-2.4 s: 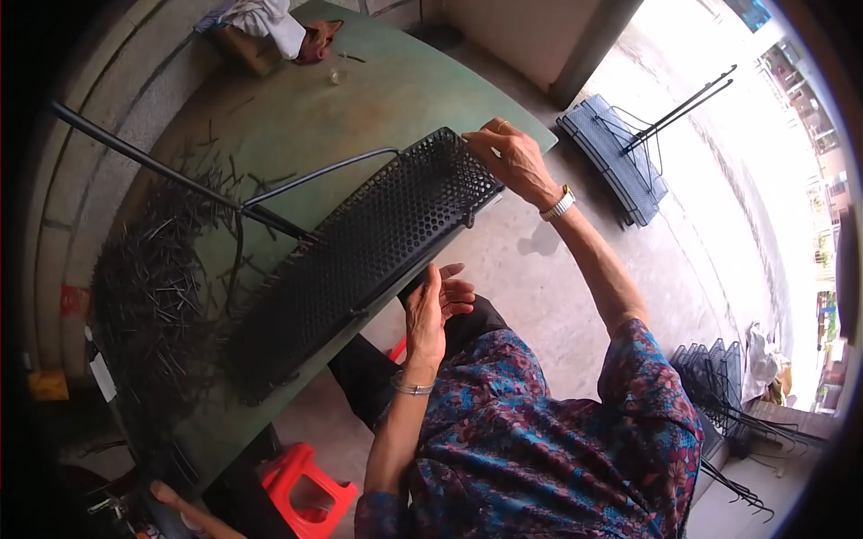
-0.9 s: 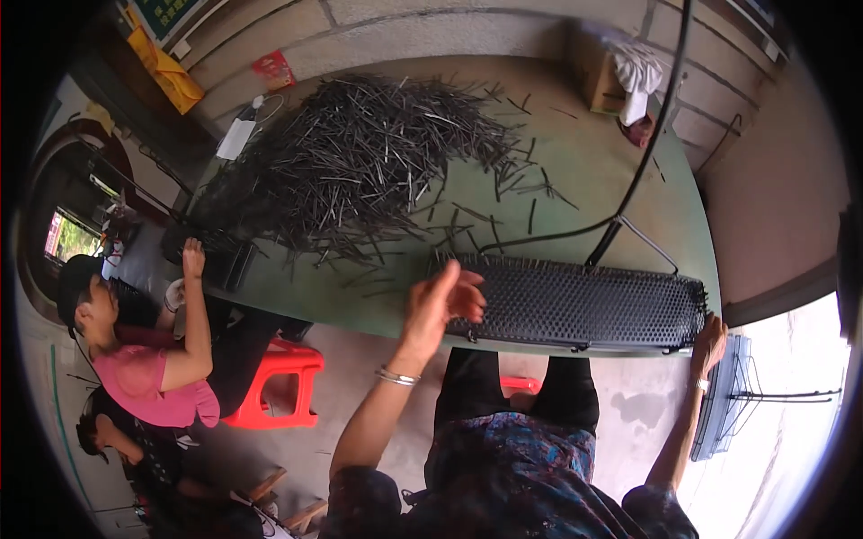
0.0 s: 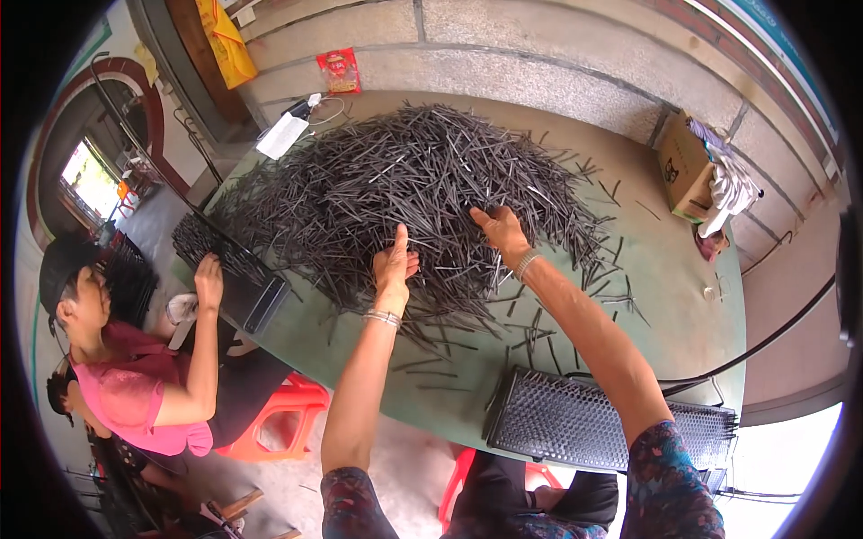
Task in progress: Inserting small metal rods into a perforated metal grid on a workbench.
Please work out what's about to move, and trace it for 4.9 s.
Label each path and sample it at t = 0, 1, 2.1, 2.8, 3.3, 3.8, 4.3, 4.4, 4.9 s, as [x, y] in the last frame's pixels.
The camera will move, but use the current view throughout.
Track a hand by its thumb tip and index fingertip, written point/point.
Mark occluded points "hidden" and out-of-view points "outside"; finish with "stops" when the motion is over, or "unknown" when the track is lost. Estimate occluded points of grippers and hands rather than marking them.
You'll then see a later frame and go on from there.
bundle of black metal rods: hidden [490, 290] [501, 298] [517, 302] [503, 309] [501, 299] [500, 299] [499, 297] [484, 284]
left hand: [398, 224]/[402, 247] [502, 290]/[501, 306] [498, 269]/[508, 277] [499, 271]/[511, 268] [503, 271]/[509, 270] [515, 305]/[488, 280] [516, 310]/[503, 301] [513, 313]/[509, 313] [507, 291]/[498, 277]
right hand: [468, 208]/[479, 217] [511, 285]/[517, 290] [507, 303]/[519, 292] [528, 277]/[535, 266] [513, 300]/[515, 274] [478, 284]/[506, 253] [517, 232]/[509, 250] [545, 202]/[529, 223] [494, 248]/[501, 261]

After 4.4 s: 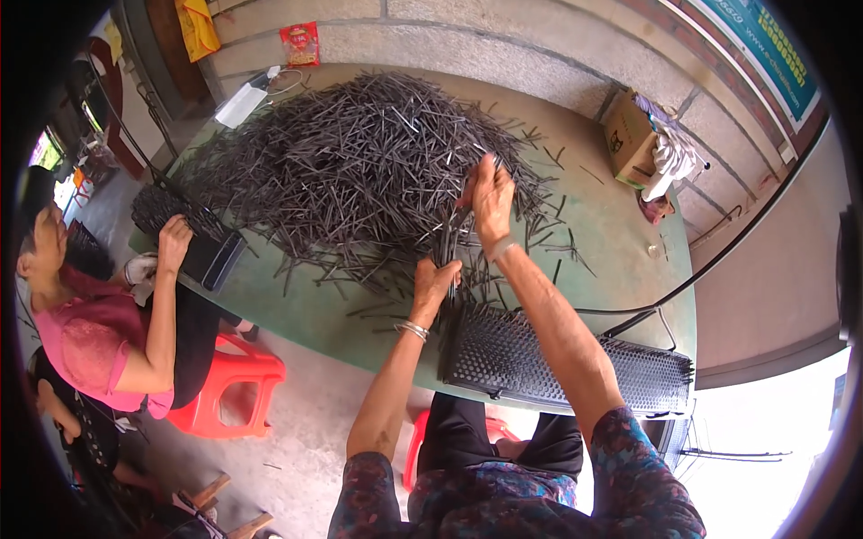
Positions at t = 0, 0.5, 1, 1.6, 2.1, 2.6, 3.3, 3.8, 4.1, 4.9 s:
bundle of black metal rods: [444, 248] [429, 235] [419, 247] [421, 253] [419, 263] [416, 269] [402, 274] [418, 283] [419, 286] [398, 309]
small pinch of black rods: hidden hidden hidden hidden hidden hidden hidden hidden [458, 272] [490, 300]
left hand: [458, 263]/[454, 264] [451, 239]/[442, 230] [445, 252]/[409, 234] [446, 256]/[416, 233] [440, 266]/[419, 253] [442, 273]/[414, 248] [390, 245]/[396, 248] [402, 252]/[412, 257] [402, 255]/[411, 261] [414, 305]/[397, 296]
right hand: [485, 153]/[470, 173] [438, 199]/[445, 213] [437, 199]/[414, 219] [431, 211]/[410, 236] [422, 227]/[405, 235] [413, 242]/[406, 245] [446, 233]/[460, 217] [456, 252]/[450, 252] [468, 257]/[464, 259] [500, 280]/[498, 284]

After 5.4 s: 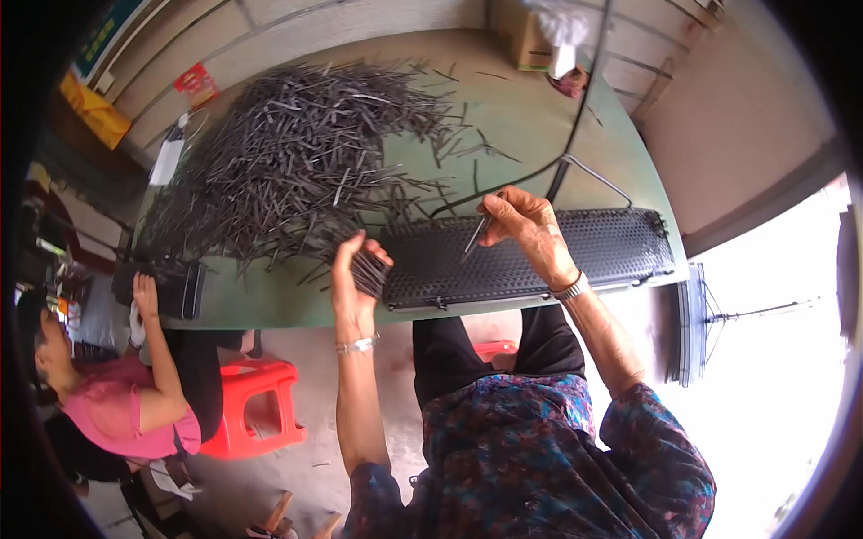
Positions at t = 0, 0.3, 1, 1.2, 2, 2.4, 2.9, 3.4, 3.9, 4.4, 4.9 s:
bundle of black metal rods: [365, 271] [509, 279] [580, 297] [585, 299] [595, 303] [597, 307] [598, 311] [595, 313] [585, 300] [596, 301] [603, 300]
small pinch of black rods: [476, 234] [557, 277] [605, 299] [613, 298] [653, 218] [651, 220] [651, 216] hidden hidden hidden hidden
left hand: [356, 239]/[363, 236] [532, 280]/[531, 282] [596, 311]/[595, 304] [600, 311]/[599, 307] [608, 306]/[606, 310] [613, 311]/[609, 313] [613, 315]/[610, 317] [610, 317]/[606, 322] [601, 302]/[600, 306] [613, 306]/[609, 302] [617, 309]/[616, 306]
right hand: [490, 198]/[486, 215] [566, 239]/[564, 256] [617, 274]/[606, 280] [626, 276]/[618, 283] [666, 211]/[664, 210] [665, 211]/[663, 212] [664, 203]/[661, 207] [645, 210]/[644, 206] [673, 216]/[658, 222] [661, 222]/[644, 242] [633, 276]/[623, 278]

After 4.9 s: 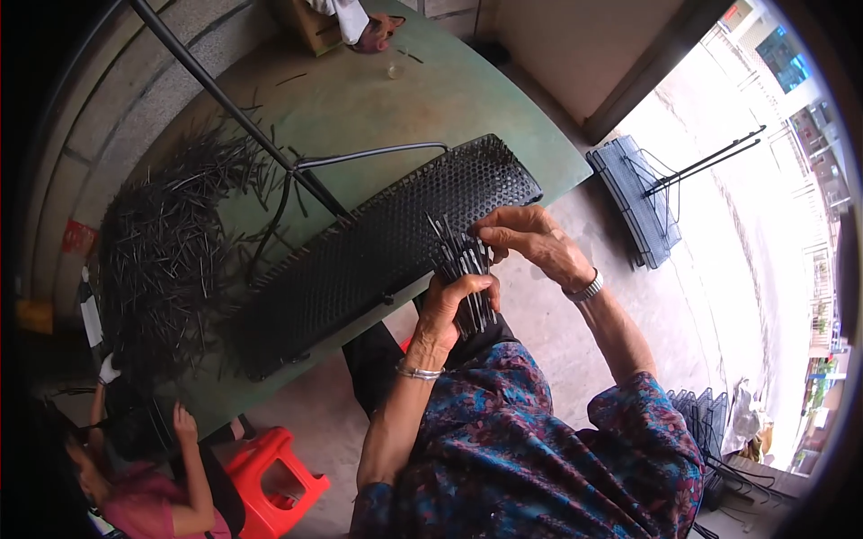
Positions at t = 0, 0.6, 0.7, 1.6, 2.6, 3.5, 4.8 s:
left hand: [483, 277]/[487, 268] [486, 280]/[490, 268] [489, 280]/[493, 267] [492, 273]/[493, 270] [486, 260]/[490, 250] [491, 253]/[493, 253] [489, 249]/[491, 245]
right hand: [483, 234]/[479, 235] [486, 229]/[484, 237] [490, 229]/[486, 237] [496, 226]/[492, 234] [521, 137]/[520, 139] [487, 141]/[488, 140] [489, 230]/[486, 227]

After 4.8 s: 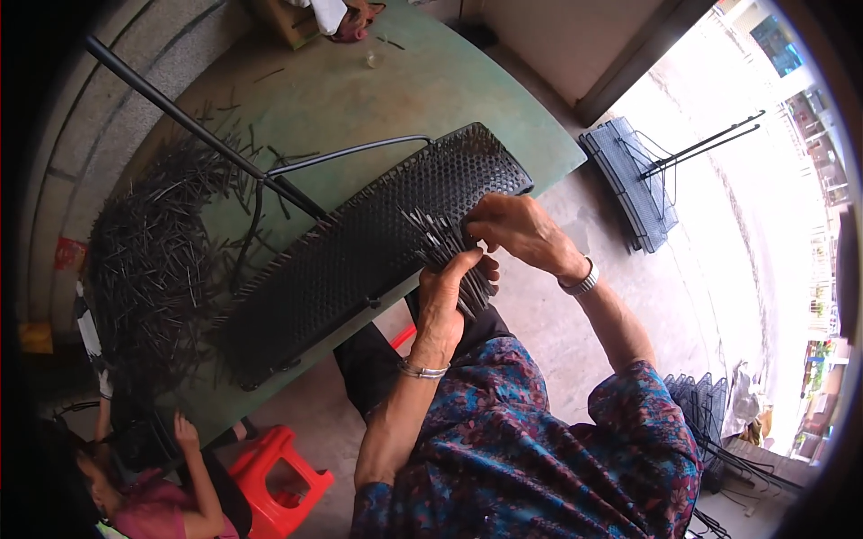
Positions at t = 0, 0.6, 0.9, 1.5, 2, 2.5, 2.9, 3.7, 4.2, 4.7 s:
bundle of black metal rods: [452, 257] [451, 256] [452, 258] [454, 259] [458, 262] [460, 260] [464, 255] [465, 257] [468, 262] [467, 266]
small pinch of black rods: hidden hidden [477, 239] [512, 146] [500, 144] [487, 142] [487, 142] hidden hidden hidden
left hand: [477, 248]/[479, 242] [478, 252]/[480, 243] [476, 250]/[480, 242] [476, 251]/[478, 256] [479, 252]/[482, 259] [482, 248]/[486, 252] [486, 244]/[489, 249] [486, 247]/[491, 252] [489, 251]/[492, 254] [489, 257]/[491, 260]
right hand: [475, 227]/[473, 223] [474, 223]/[474, 220] [482, 218]/[483, 215] [530, 138]/[534, 135] [511, 135]/[514, 136] [493, 139]/[495, 136] [493, 140]/[493, 136] [498, 142]/[495, 134] stops

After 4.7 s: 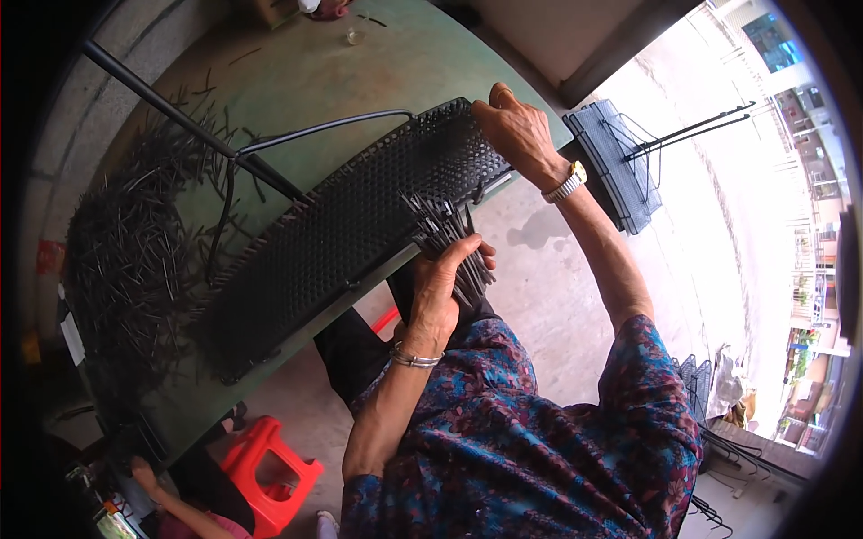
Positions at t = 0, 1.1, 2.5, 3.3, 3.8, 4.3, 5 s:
small pinch of black rods: hidden hidden hidden hidden hidden [501, 160] [501, 123]
left hand: [475, 237]/[476, 240] [479, 243]/[482, 248] [479, 241]/[481, 243] [475, 228]/[477, 228] [478, 227]/[476, 221] [469, 224]/[470, 224] [475, 228]/[476, 220]
right hand: [487, 121]/[484, 113] [482, 117]/[482, 109] [478, 113]/[479, 108] [471, 154]/[475, 146] [476, 200]/[474, 203] [525, 142]/[524, 142] [517, 120]/[520, 119]

